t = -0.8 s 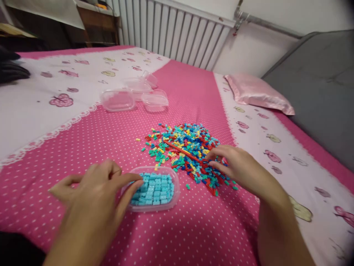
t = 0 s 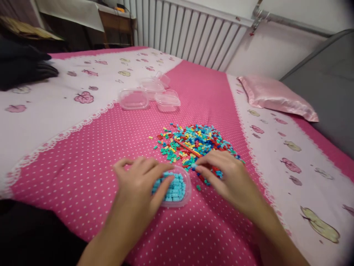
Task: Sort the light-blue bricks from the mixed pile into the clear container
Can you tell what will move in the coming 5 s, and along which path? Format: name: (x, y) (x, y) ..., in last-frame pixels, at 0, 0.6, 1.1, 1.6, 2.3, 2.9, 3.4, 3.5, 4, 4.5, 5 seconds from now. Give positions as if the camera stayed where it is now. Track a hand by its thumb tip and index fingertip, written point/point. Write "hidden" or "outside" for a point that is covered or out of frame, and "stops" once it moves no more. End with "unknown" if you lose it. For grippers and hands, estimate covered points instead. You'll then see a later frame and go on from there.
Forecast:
small light-blue brick: (194, 166) (170, 171) hidden hidden hidden hidden hidden hidden hidden hidden hidden
small light-blue brick: hidden hidden hidden hidden hidden hidden hidden hidden hidden (194, 169) (181, 175)
left hand: (166, 173)/(170, 170) (168, 169)/(172, 172) (165, 170)/(167, 175) (166, 171)/(171, 177) (154, 163)/(162, 163) (150, 165)/(157, 154) (150, 165)/(156, 154) (150, 164)/(155, 154) (150, 167)/(156, 156) (157, 170)/(166, 164) (173, 173)/(178, 175)
right hand: (199, 166)/(198, 169) (185, 166)/(181, 162) (188, 167)/(182, 166) (194, 162)/(188, 162) (216, 170)/(213, 169) (213, 173)/(210, 175) (213, 174)/(210, 177) (214, 173)/(209, 177) (215, 174)/(207, 175) (199, 167)/(194, 166) (183, 176)/(178, 175)

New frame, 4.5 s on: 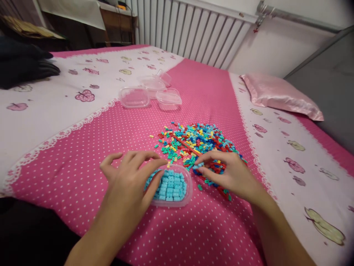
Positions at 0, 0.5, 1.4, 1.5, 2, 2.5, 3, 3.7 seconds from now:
small light-blue brick: (195, 168) (182, 174) (173, 178) (173, 178) (173, 181) hidden hidden hidden
left hand: (157, 169)/(167, 163) (174, 172)/(179, 174) (168, 173)/(170, 176) (167, 174)/(170, 176) (168, 178)/(171, 179) (169, 177)/(171, 183) (170, 180)/(170, 187) (162, 177)/(168, 185)
right hand: (201, 167)/(195, 165) (184, 176)/(179, 174) (179, 179)/(174, 177) (179, 180)/(174, 179) (178, 182)/(174, 181) (178, 189)/(173, 188) (178, 193)/(173, 193) (178, 191)/(174, 192)

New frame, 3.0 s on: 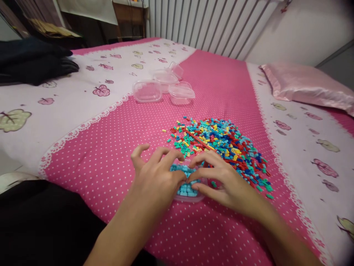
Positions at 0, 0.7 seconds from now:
left hand: (183, 173)/(184, 180) (176, 169)/(182, 178)

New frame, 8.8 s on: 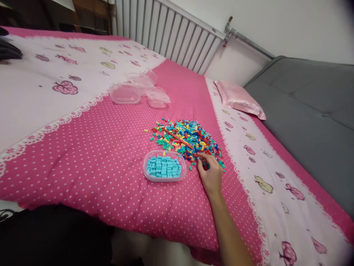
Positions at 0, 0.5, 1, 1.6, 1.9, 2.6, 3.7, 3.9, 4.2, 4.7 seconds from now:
small light-blue brick: hidden (162, 151) (172, 150) (170, 149) (160, 151) hidden hidden hidden hidden hidden
small light-blue brick: hidden hidden (173, 148) (171, 147) (177, 145) (177, 145) (170, 150) (169, 152) (167, 153) (161, 156)
right hand: (200, 160)/(197, 155) (167, 152)/(161, 153) (174, 149)/(173, 146) (171, 151)/(173, 148) (176, 147)/(177, 145) (178, 147)/(176, 145) (172, 151)/(170, 149) (171, 152)/(170, 149) (167, 153)/(172, 154) (168, 150)/(167, 153)

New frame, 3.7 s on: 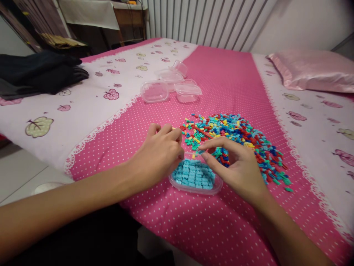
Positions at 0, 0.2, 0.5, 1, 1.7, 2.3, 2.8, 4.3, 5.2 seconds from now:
small light-blue brick: (200, 152) (198, 154) (196, 156) (189, 157) (185, 161) hidden hidden hidden hidden
left hand: (180, 156)/(180, 163) (180, 156)/(180, 163) (193, 157)/(190, 157) (186, 158)/(186, 158) (181, 158)/(181, 161) (189, 157)/(188, 160) (194, 152)/(195, 155) (191, 159)/(190, 159) (177, 161)/(175, 168)
right hand: (202, 154)/(200, 151) (201, 154)/(199, 151) (196, 156)/(201, 158) (197, 152)/(196, 154) (192, 163)/(189, 166) (271, 147)/(265, 146) (229, 155)/(220, 148) (196, 157)/(198, 158) (205, 153)/(197, 153)

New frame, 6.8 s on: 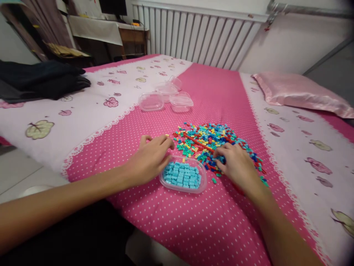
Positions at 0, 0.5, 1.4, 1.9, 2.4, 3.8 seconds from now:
small light-blue brick: hidden (190, 168) (182, 167) hidden hidden hidden
left hand: (171, 154)/(173, 152) (188, 166)/(187, 163) (177, 166)/(178, 167) (177, 168)/(174, 171) (179, 165)/(175, 170) (176, 160)/(174, 164)
right hand: (218, 159)/(215, 159) (193, 167)/(193, 167) (187, 169)/(187, 172) (194, 164)/(188, 164) (232, 141)/(225, 139) (223, 145)/(221, 134)

